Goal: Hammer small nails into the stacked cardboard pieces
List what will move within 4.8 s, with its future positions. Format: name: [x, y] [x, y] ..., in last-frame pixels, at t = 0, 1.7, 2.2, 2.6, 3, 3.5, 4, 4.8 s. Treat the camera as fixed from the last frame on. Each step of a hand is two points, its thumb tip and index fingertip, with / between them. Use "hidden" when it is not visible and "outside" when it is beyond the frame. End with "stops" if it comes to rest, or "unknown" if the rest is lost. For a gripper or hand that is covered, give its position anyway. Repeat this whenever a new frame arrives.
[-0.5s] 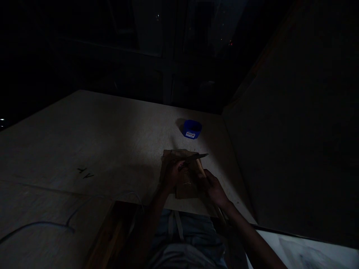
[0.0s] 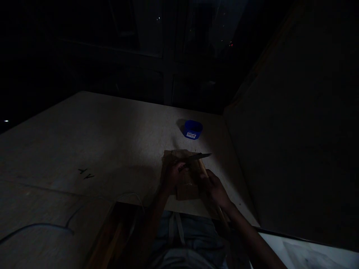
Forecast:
wooden-handled hammer: [206, 177] [217, 188] hidden hidden hidden [218, 187] [218, 189] [218, 191]
small dark nail: [91, 176] [91, 176] [91, 176] [91, 176] [91, 176] [82, 182] [137, 163] [182, 162]
left hand: [187, 168]/[187, 165] [189, 165]/[190, 157] [190, 166]/[189, 156] [117, 166]/[115, 161] [79, 184]/[85, 176] [80, 183]/[84, 181] [137, 166]/[136, 164] [183, 164]/[183, 163]
right hand: [202, 175]/[198, 176] [216, 179]/[214, 184] unknown

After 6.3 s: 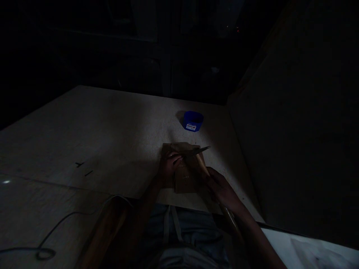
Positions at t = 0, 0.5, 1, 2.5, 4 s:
wooden-handled hammer: [208, 175] [203, 172] [207, 167] [204, 170] [204, 178]
right hand: [203, 174]/[199, 174] [198, 171]/[193, 171] [202, 167]/[196, 164] [200, 168]/[196, 168] [202, 169]/[200, 171]

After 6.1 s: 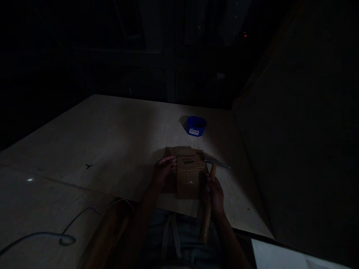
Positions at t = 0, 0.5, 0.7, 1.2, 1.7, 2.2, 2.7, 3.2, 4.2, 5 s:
wooden-handled hammer: [210, 187] [210, 184] [210, 185] [210, 184] [210, 184] [201, 177] [197, 177] [195, 179] [216, 189] [220, 189]
small dark nail: [175, 158] [183, 160] [184, 161] [183, 161] hidden hidden hidden hidden hidden hidden
left hand: [175, 159]/[174, 157] [182, 162]/[183, 159] [182, 162]/[184, 160] [182, 163]/[183, 161] stops
right hand: [208, 177]/[208, 178] [208, 177]/[207, 177] [208, 177]/[207, 176] [207, 176]/[206, 177] [206, 183]/[199, 175] [196, 176]/[192, 171] [192, 177]/[189, 170] [191, 178]/[189, 171] [212, 185]/[209, 183] [215, 188]/[214, 185]

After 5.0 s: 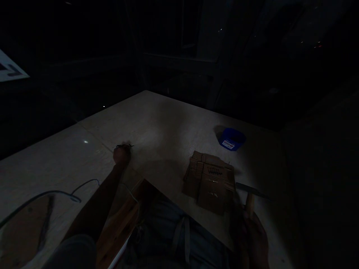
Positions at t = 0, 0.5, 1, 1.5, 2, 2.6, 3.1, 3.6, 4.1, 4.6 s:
wooden-handled hammer: [248, 217] [246, 216] [245, 216] [243, 214] [242, 213] [242, 215] [238, 205] [220, 192] stops
small dark nail: [129, 146] [168, 152] [205, 161] [209, 168] [208, 168] [208, 168] hidden hidden hidden hidden
left hand: [129, 147]/[129, 149] [165, 152]/[165, 152] [205, 162]/[204, 162] [207, 171]/[209, 172] [206, 172]/[208, 171] [207, 171]/[208, 169] [206, 172]/[208, 170] [205, 174]/[208, 166] stops
right hand: [243, 213]/[240, 209] [242, 210]/[238, 206] [241, 206]/[236, 205] [239, 204]/[235, 204] [238, 203]/[235, 203] [237, 205]/[234, 204] [234, 201]/[227, 192] [215, 188]/[211, 180] stops

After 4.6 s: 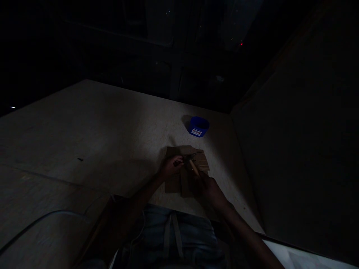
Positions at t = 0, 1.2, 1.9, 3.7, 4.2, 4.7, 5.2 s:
wooden-handled hammer: [199, 177] [215, 180] [221, 184] hidden [222, 185] [218, 184] [216, 185]
small dark nail: [80, 159] [80, 159] hidden [74, 177] [148, 153] [181, 158] [183, 161]
left hand: [183, 164]/[183, 158] [159, 156]/[160, 151] [84, 164]/[84, 163] [73, 180]/[79, 179] [146, 156]/[146, 155] [181, 160]/[181, 158] [181, 162]/[183, 162]
right hand: [195, 176]/[191, 170] [212, 175]/[208, 174] [219, 181]/[215, 179] unknown

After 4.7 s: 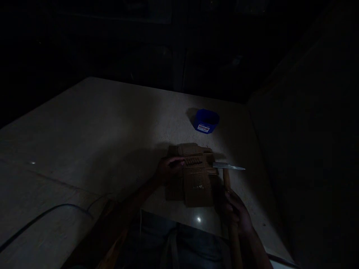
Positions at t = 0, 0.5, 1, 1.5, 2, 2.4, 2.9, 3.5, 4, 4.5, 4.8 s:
wooden-handled hammer: [228, 194] [227, 195] [228, 198] [227, 202] [211, 193] [203, 189] [203, 188] [214, 189] [210, 185] [215, 187] [215, 190]
small dark nail: [184, 160] [184, 163] [184, 168] [182, 167] hidden hidden hidden hidden hidden hidden hidden
left hand: [183, 163]/[184, 159] [184, 165]/[187, 163] [185, 165]/[187, 163] [185, 165]/[187, 159] [185, 166]/[187, 160] [185, 167]/[188, 160] [185, 167]/[187, 159] [192, 174]/[192, 161] stops
right hand: [225, 192]/[226, 198] [223, 193]/[226, 199] [222, 194]/[225, 198] [220, 196]/[224, 202] [201, 192]/[198, 188] [193, 188]/[192, 188] [194, 187]/[193, 187] [206, 186]/[203, 185] [201, 183]/[200, 184] [207, 185]/[205, 185] [208, 189]/[209, 192]

